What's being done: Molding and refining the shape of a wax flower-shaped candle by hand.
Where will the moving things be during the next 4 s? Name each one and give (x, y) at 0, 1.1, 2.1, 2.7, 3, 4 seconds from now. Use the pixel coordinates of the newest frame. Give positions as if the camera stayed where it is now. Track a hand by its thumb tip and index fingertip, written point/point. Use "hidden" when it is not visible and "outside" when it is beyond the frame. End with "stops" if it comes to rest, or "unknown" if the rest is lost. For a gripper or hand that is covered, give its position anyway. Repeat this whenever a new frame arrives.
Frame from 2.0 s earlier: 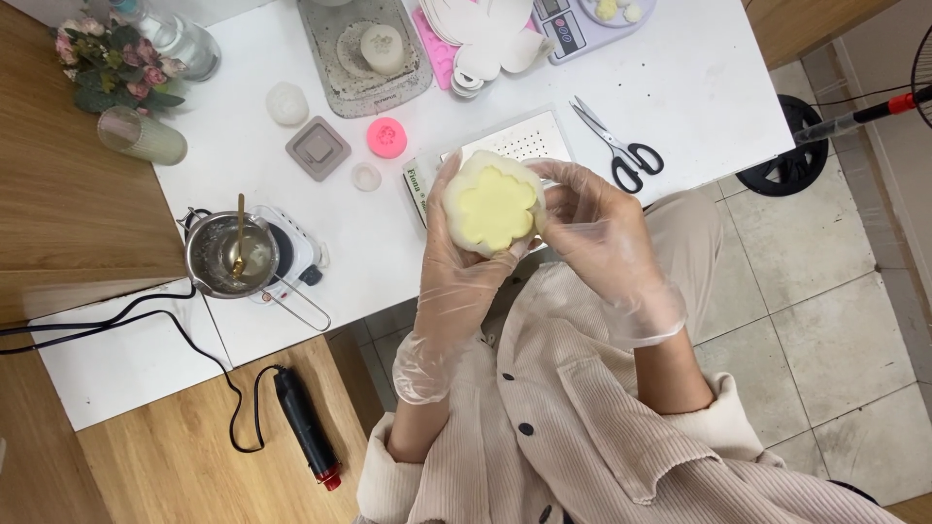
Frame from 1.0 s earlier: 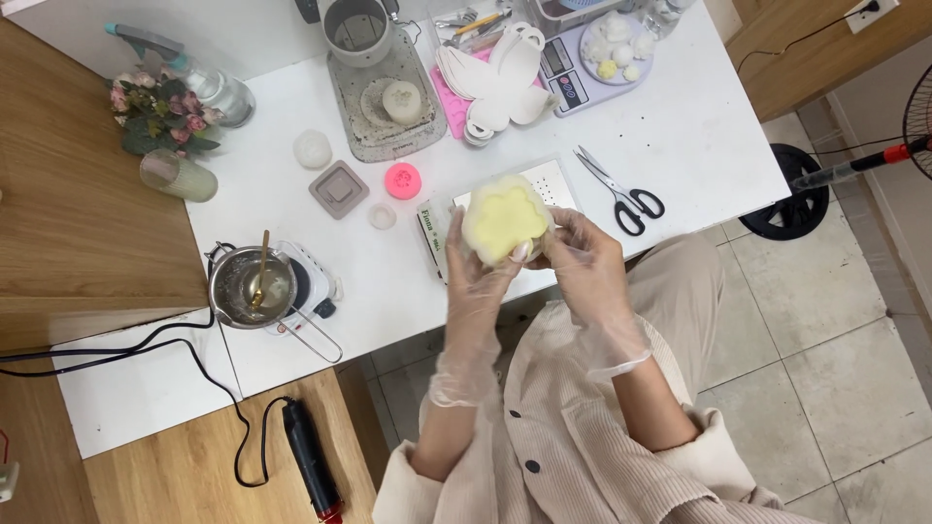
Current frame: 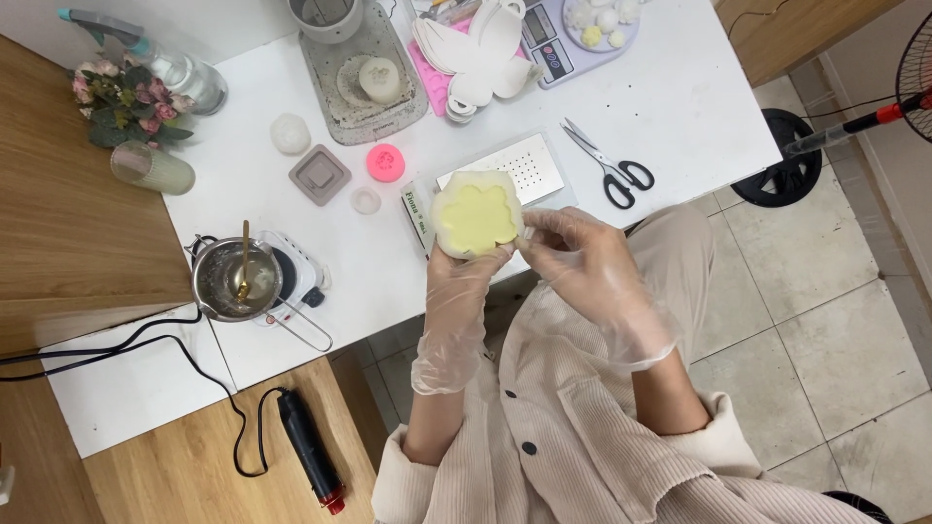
translucent silicone mold with yellow wax flower candle: (476, 215) (481, 214) (487, 228) (499, 235) (501, 231) (486, 240)
left hand: (506, 246)/(484, 211) (513, 252)/(504, 213) (532, 247)/(504, 213) (539, 272)/(513, 223) (532, 268)/(512, 219) (483, 216)/(477, 201)
right hand: (526, 249)/(530, 219) (535, 234)/(530, 203) (522, 232)/(530, 179) (549, 239)/(541, 204) (551, 230)/(543, 205) (531, 246)/(532, 221)

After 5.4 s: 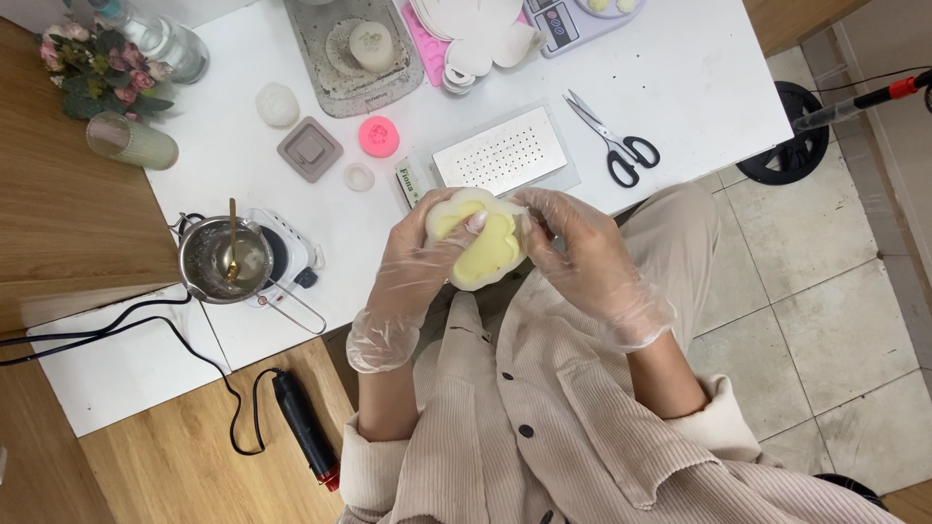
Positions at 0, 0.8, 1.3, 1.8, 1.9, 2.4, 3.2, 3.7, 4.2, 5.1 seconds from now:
translucent silicone mold with yellow wax flower candle: (478, 240) (487, 248) (485, 242) (484, 244) (486, 248) (494, 259) (500, 251) (493, 244) (498, 252) (509, 249)
left hand: (479, 212)/(478, 197) (492, 228)/(492, 209) (499, 225)/(486, 203) (491, 211)/(479, 213) (496, 214)/(484, 218) (479, 215)/(493, 216) (472, 226)/(473, 235) (451, 219)/(454, 237) (460, 231)/(448, 197) (463, 223)/(469, 210)
right hand: (526, 226)/(521, 193) (534, 227)/(517, 228) (536, 222)/(527, 212) (503, 243)/(512, 197) (503, 247)/(506, 204) (522, 224)/(520, 214) (523, 212)/(514, 209) (508, 221)/(511, 215) (526, 219)/(512, 210) (540, 205)/(527, 205)

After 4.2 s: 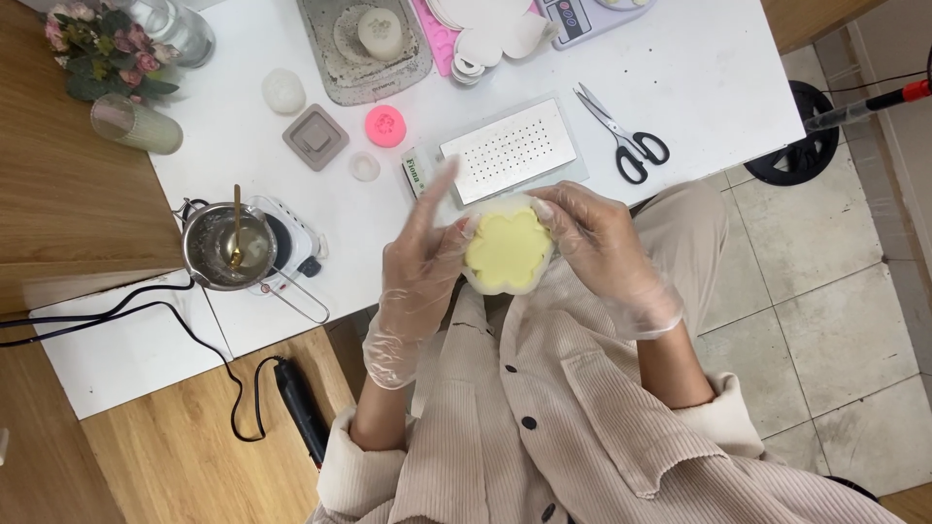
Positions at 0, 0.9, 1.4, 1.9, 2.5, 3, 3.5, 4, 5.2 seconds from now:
translucent silicone mold with yellow wax flower candle: (507, 246) (518, 243) (528, 242) (534, 242) (522, 240) (508, 239) (500, 276) (516, 304) (486, 247)
left hand: (469, 224)/(457, 189) (472, 215)/(477, 202) (477, 208)/(486, 209) (480, 210)/(487, 209) (473, 210)/(491, 194) (528, 235)/(494, 198) (528, 311)/(502, 230) (537, 350)/(548, 273) (492, 212)/(490, 202)
right hand: (536, 213)/(522, 203) (551, 199)/(537, 199) (562, 189)/(549, 196) (567, 184)/(554, 191) (557, 188)/(548, 198) (551, 204)/(545, 205) (545, 257)/(530, 197) (569, 299)/(532, 246) (528, 253)/(529, 233)

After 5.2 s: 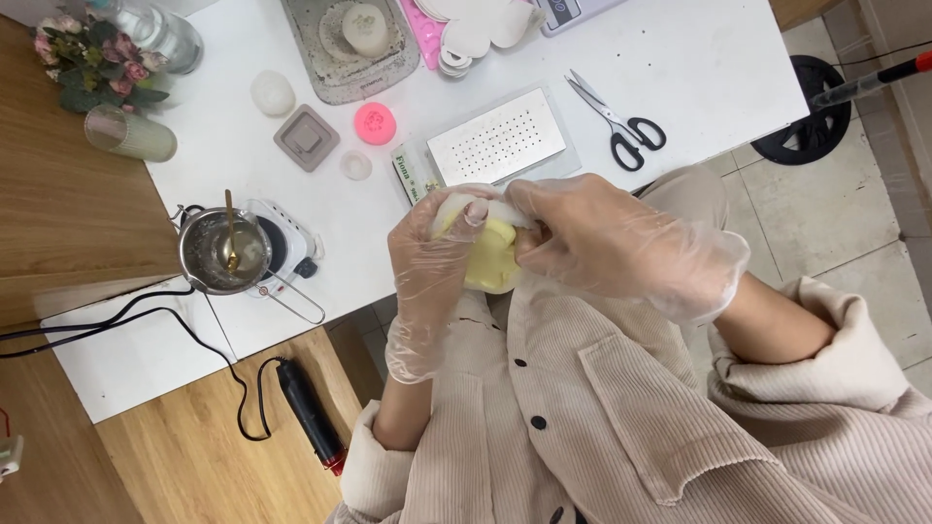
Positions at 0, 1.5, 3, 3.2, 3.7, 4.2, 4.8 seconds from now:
translucent silicone mold with yellow wax flower candle: (484, 243) (473, 241) (473, 265) (474, 265) (481, 237) (492, 211) (519, 219)
left hand: (487, 207)/(487, 197) (465, 171)/(469, 182) (433, 181)/(479, 214) (438, 183)/(480, 213) (439, 168)/(471, 180) (430, 174)/(457, 174) (448, 174)/(473, 163)
right hand: (526, 248)/(527, 228) (514, 246)/(509, 226) (524, 291)/(526, 262) (522, 286)/(513, 259) (519, 260)/(519, 213) (531, 187)/(511, 179) (576, 172)/(563, 169)

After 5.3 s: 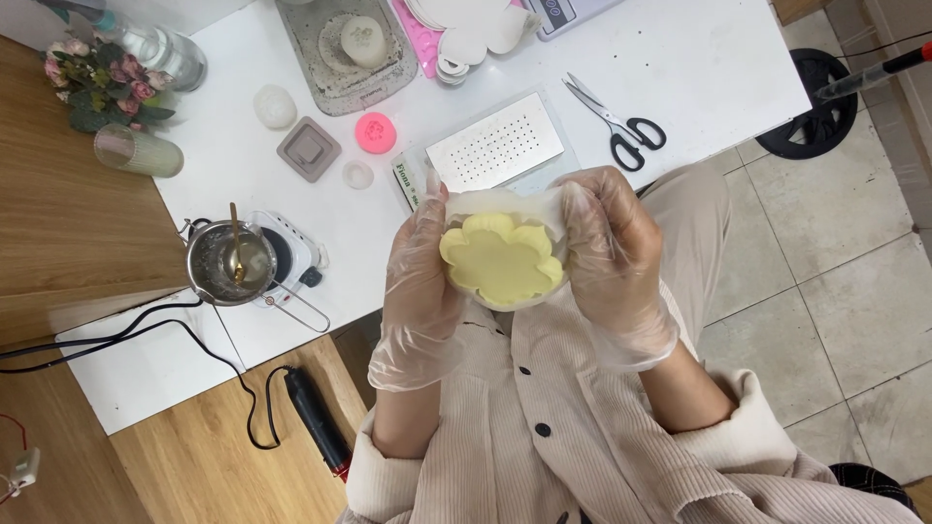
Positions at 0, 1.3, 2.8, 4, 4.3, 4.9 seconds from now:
translucent silicone mold with yellow wax flower candle: (502, 255) (508, 304) (514, 182) (532, 193) (530, 189) (536, 180)
left hand: (425, 192)/(466, 183) (483, 237)/(521, 236) (492, 190)/(484, 219) (503, 190)/(493, 216) (502, 190)/(492, 216) (490, 186)/(472, 125)
right hand: (571, 198)/(555, 203) (548, 239)/(538, 243) (517, 185)/(536, 122) (557, 175)/(540, 127) (543, 178)/(545, 125) (497, 198)/(569, 106)

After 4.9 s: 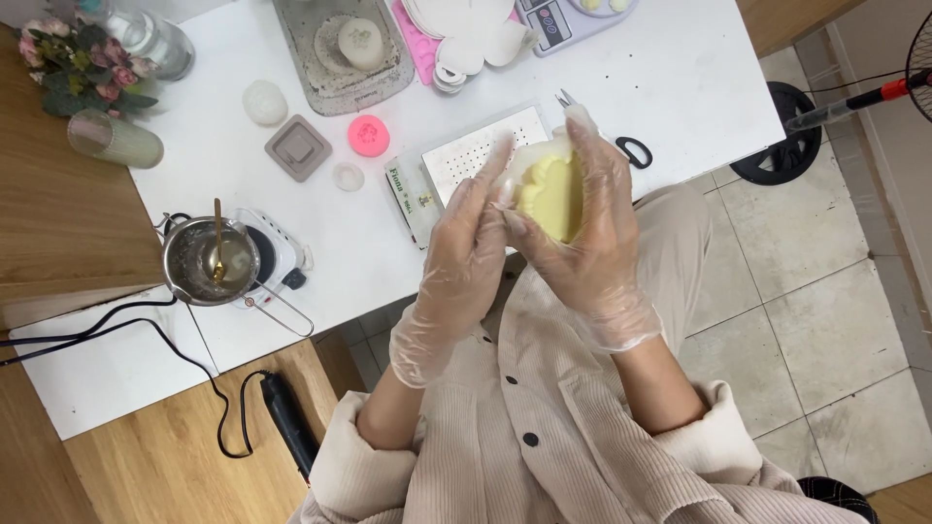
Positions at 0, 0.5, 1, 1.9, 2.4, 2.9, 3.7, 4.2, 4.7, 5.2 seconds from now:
translucent silicone mold with yellow wax flower candle: (548, 192) (544, 198) (536, 196) (513, 187) (528, 194) (532, 204) (500, 171) (508, 173) (521, 180) (530, 189)
left hand: (502, 197)/(487, 134) (504, 175)/(521, 183) (497, 172)/(524, 180) (466, 166)/(484, 170) (485, 183)/(503, 155) (499, 175)/(507, 190) (475, 192)/(470, 160) (481, 189)/(470, 145) (500, 190)/(487, 142) (514, 196)/(508, 167)
right hand: (506, 209)/(585, 122) (503, 230)/(569, 130) (500, 235)/(544, 134) (561, 156)/(509, 162) (574, 157)/(526, 176) (575, 168)/(529, 180) (485, 192)/(505, 122) (496, 194)/(511, 123) (515, 229)/(530, 116) (530, 233)/(527, 142)

